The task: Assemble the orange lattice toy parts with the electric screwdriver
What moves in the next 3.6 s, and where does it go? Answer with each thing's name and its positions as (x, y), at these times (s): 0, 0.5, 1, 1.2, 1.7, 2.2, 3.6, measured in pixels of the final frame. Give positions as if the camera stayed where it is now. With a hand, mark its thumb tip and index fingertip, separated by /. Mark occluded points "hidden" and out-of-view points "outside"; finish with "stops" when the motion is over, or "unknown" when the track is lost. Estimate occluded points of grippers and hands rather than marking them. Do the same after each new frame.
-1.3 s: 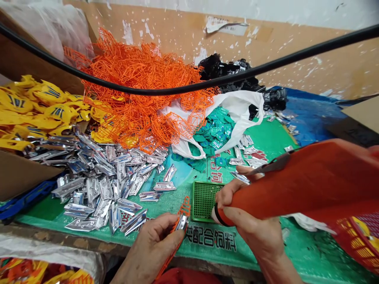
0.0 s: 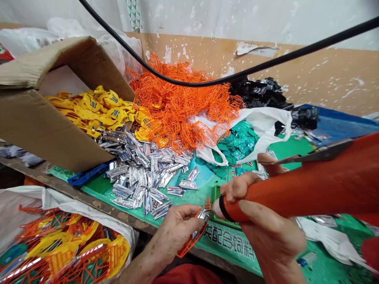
orange electric screwdriver: (302, 189) (302, 192) (310, 196) (314, 201) (317, 208) (331, 207) (342, 202)
orange lattice toy part with silver piece: hidden (198, 226) (200, 227) (200, 228) (199, 228) (195, 217) (201, 218)
right hand: (240, 196)/(260, 158) (239, 202)/(254, 162) (239, 205)/(256, 165) (239, 207)/(256, 168) (235, 210)/(259, 174) (266, 207)/(285, 176) (262, 206)/(281, 173)

